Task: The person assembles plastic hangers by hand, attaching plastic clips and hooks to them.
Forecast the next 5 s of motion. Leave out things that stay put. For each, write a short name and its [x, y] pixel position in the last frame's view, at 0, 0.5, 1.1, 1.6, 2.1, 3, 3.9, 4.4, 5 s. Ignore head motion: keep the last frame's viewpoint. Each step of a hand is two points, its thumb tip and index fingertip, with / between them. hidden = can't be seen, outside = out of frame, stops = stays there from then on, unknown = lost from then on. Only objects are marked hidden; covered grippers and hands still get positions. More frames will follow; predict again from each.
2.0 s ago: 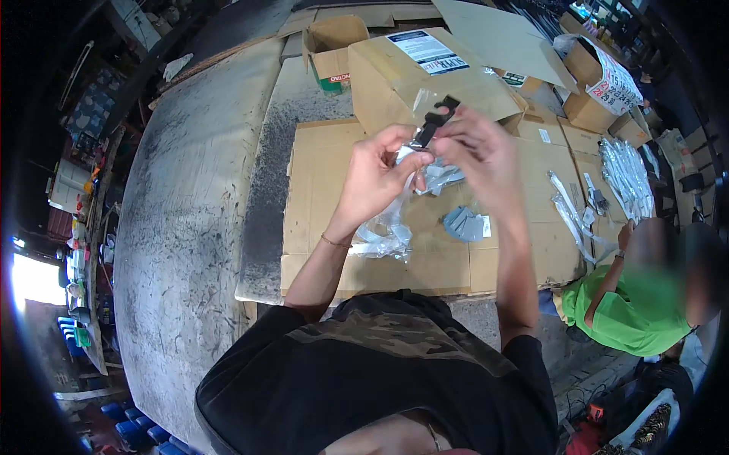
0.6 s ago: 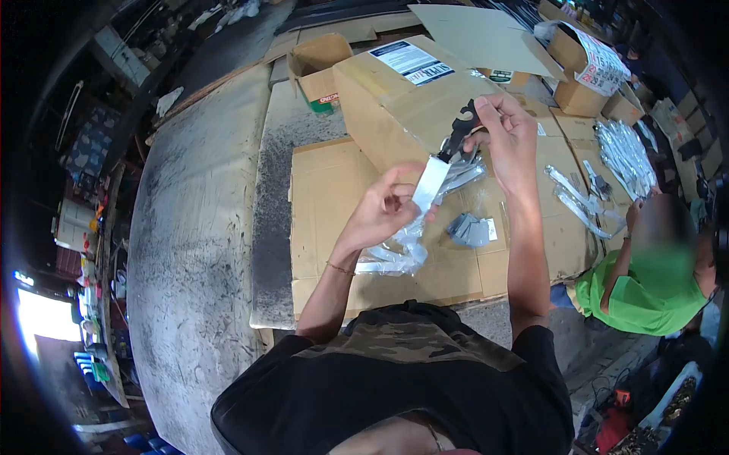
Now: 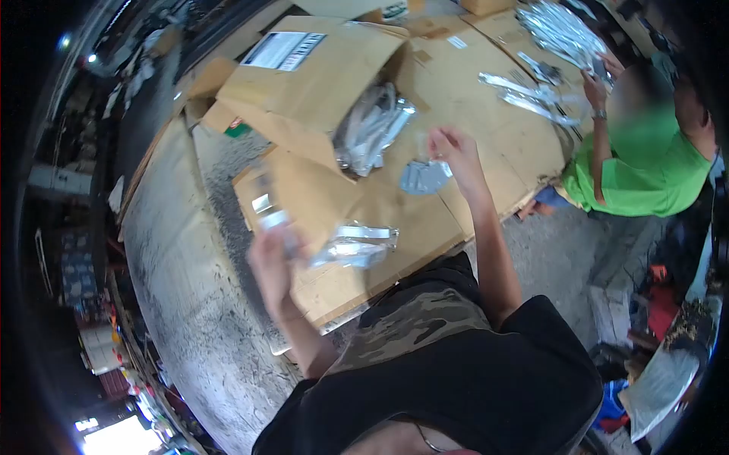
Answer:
white belt with black hanger hook in clear sleeve: [273, 223] [249, 229] [382, 201] [395, 202] [410, 207] [454, 195] [454, 174] [463, 166] [463, 139]
grey hang tag: hidden hidden [420, 174] [426, 176] [452, 180] [465, 186] [464, 162] [474, 159] [468, 155]
left hand: [276, 229]/[285, 221] [243, 229]/[257, 225] [386, 201]/[393, 204] [395, 202]/[403, 206] [412, 206]/[417, 207] [458, 197]/[461, 200] [457, 176]/[459, 174] [468, 169]/[472, 169] [478, 155]/[477, 158]
right hand: [435, 133]/[430, 135] [439, 166]/[440, 168] [427, 173]/[430, 164] [437, 165]/[433, 158] [462, 177]/[457, 168] [464, 173]/[459, 169] [500, 105]/[495, 108] [482, 149]/[474, 148] [499, 119]/[494, 117]

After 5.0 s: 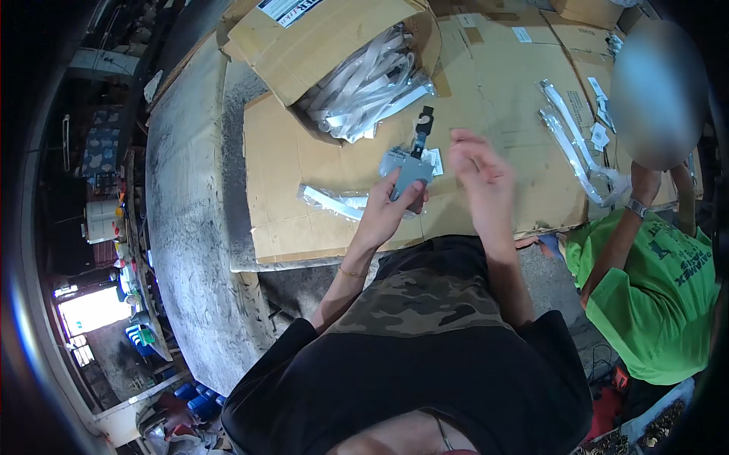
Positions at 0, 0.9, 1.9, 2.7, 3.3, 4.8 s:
white belt with black hanger hook in clear sleeve: [413, 157] [431, 176] [439, 188] [430, 167] [443, 169] [443, 189]
grey hang tag: [411, 179] [433, 190] [441, 204] [434, 179] [442, 181] [439, 195]
thin clear plastic tag fastener: hidden [457, 186] hidden hidden [469, 177] [475, 197]
left hand: [420, 184]/[425, 185] [436, 194]/[440, 192] [445, 209]/[449, 199] [436, 185]/[442, 174] [442, 196]/[451, 185] [442, 203]/[451, 194]
right hand: [457, 153]/[454, 148] [466, 190]/[464, 180] [543, 161]/[537, 155] [504, 171]/[477, 163] [479, 179]/[474, 172] [474, 203]/[468, 193]

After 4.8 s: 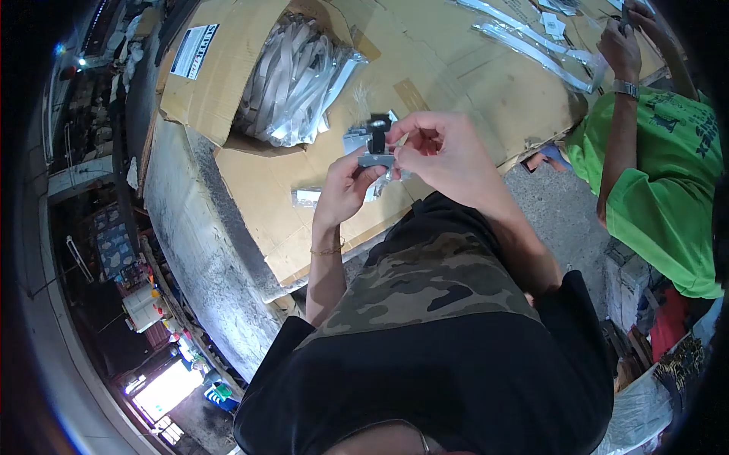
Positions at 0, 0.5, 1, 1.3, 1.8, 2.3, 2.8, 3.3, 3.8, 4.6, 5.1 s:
white belt with black hanger hook in clear sleeve: [377, 152] [374, 178] [377, 202] [377, 195] [388, 190] [388, 203] [384, 198] [400, 154] [387, 157] [358, 160] [358, 202]
grey hang tag: [376, 160] [371, 158] [361, 177] [359, 173] [372, 172] [382, 186] [391, 198] [393, 175] [378, 182] [355, 192] [350, 195]
thin clear plastic tag fastener: [399, 147] [392, 166] [395, 189] [394, 184] hidden hidden hidden hidden hidden [369, 163] hidden
left hand: [383, 168]/[389, 153] [359, 174]/[382, 150] [364, 191]/[382, 164] [364, 187]/[381, 160] [371, 185]/[392, 161] [371, 200]/[399, 178] [370, 202]/[400, 187] [394, 196]/[401, 172] [376, 179]/[374, 167] [344, 187]/[354, 173] [338, 196]/[351, 177]
right hand: [399, 154]/[390, 147] [403, 172]/[395, 162] [407, 194]/[400, 184] [408, 187]/[403, 175] [409, 183]/[396, 170] [416, 203]/[400, 189] [414, 194]/[399, 191] [440, 90]/[427, 94] [452, 73]/[439, 62] [391, 162]/[377, 155] [429, 66]/[412, 50]

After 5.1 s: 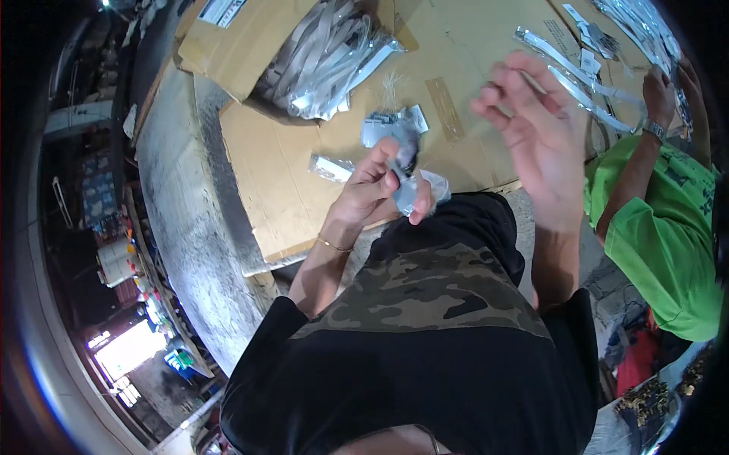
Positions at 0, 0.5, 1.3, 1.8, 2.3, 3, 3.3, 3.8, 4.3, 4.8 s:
white belt with black hanger hook in clear sleeve: [407, 191] [377, 158] [384, 150] [383, 150] [388, 140] [421, 120] [425, 128] [418, 130] [421, 139] [421, 152]
grey hang tag: [400, 182] hidden hidden hidden hidden [410, 145] [417, 160] [411, 167] [412, 175] [408, 187]
thin clear plastic tag fastener: hidden hidden hidden hidden hidden hidden [455, 145] [443, 158] [446, 179] [432, 189]
left hand: [386, 180]/[404, 163] [370, 149]/[388, 144] [382, 148]/[393, 138] [393, 153]/[394, 141] [387, 142]/[395, 135] [406, 134]/[418, 128] [416, 154]/[418, 138] [438, 174]/[425, 148] [443, 191]/[427, 160] [438, 204]/[422, 178]
right hand: [524, 81]/[508, 59] [519, 159]/[516, 151] [453, 193]/[408, 157] [461, 200]/[414, 158] [453, 198]/[418, 160] [497, 139]/[491, 120] [471, 146]/[465, 131] [461, 164]/[456, 120] [467, 179]/[445, 126] [466, 171]/[417, 130]

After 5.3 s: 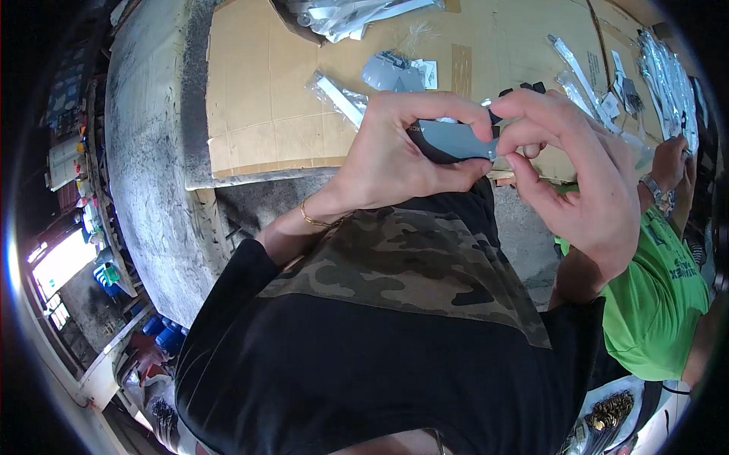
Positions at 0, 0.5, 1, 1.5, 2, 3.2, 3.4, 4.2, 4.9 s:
white belt with black hanger hook in clear sleeve: [485, 111] [487, 109] [479, 116] [480, 119] [478, 128] [461, 104] [465, 104] [486, 109] [489, 131]
grey hang tag: [454, 140] [456, 137] [443, 137] [441, 134] [442, 141] [432, 129] [436, 126] [462, 128] hidden
thin clear plastic tag fastener: [494, 155] [496, 151] [479, 162] [474, 162] [474, 166] [472, 140] [470, 140] [495, 130] hidden
left hand: [479, 172]/[480, 144] [481, 170]/[483, 138] [462, 167]/[473, 139] [461, 171]/[469, 137] [463, 177]/[471, 146] [457, 150]/[460, 144] [463, 143]/[466, 139] [481, 135]/[480, 137] [493, 143]/[490, 146]
right hand: [525, 154]/[506, 100] [525, 155]/[504, 106] [504, 162]/[509, 157] [495, 191]/[500, 173] [487, 178]/[500, 169] [493, 150]/[505, 137] [482, 149]/[490, 131] [503, 152]/[519, 141] [503, 151]/[505, 134]

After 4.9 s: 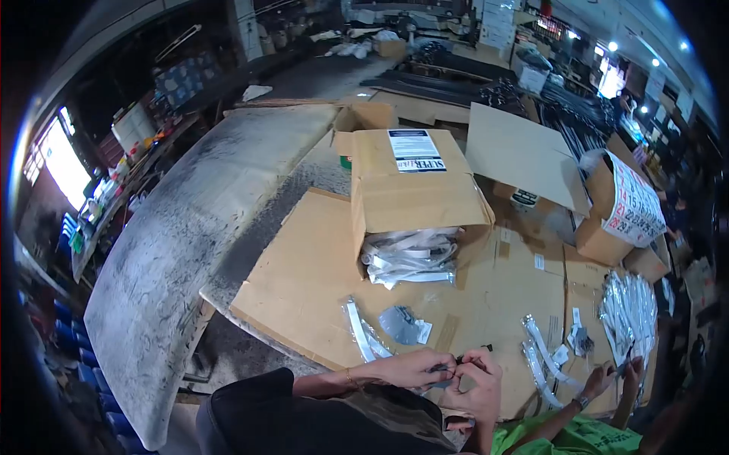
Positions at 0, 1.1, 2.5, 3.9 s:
white belt with black hanger hook in clear sleeve: [450, 370] [444, 357] [437, 348] [439, 363]
grey hang tag: hidden [448, 372] [449, 367] [436, 385]
left hand: [450, 375]/[449, 377] [444, 363]/[444, 366] [447, 344]/[453, 344] [456, 366]/[455, 367]
right hand: [454, 380]/[457, 371] [465, 371]/[472, 355] [468, 359]/[471, 353] [458, 372]/[463, 366]

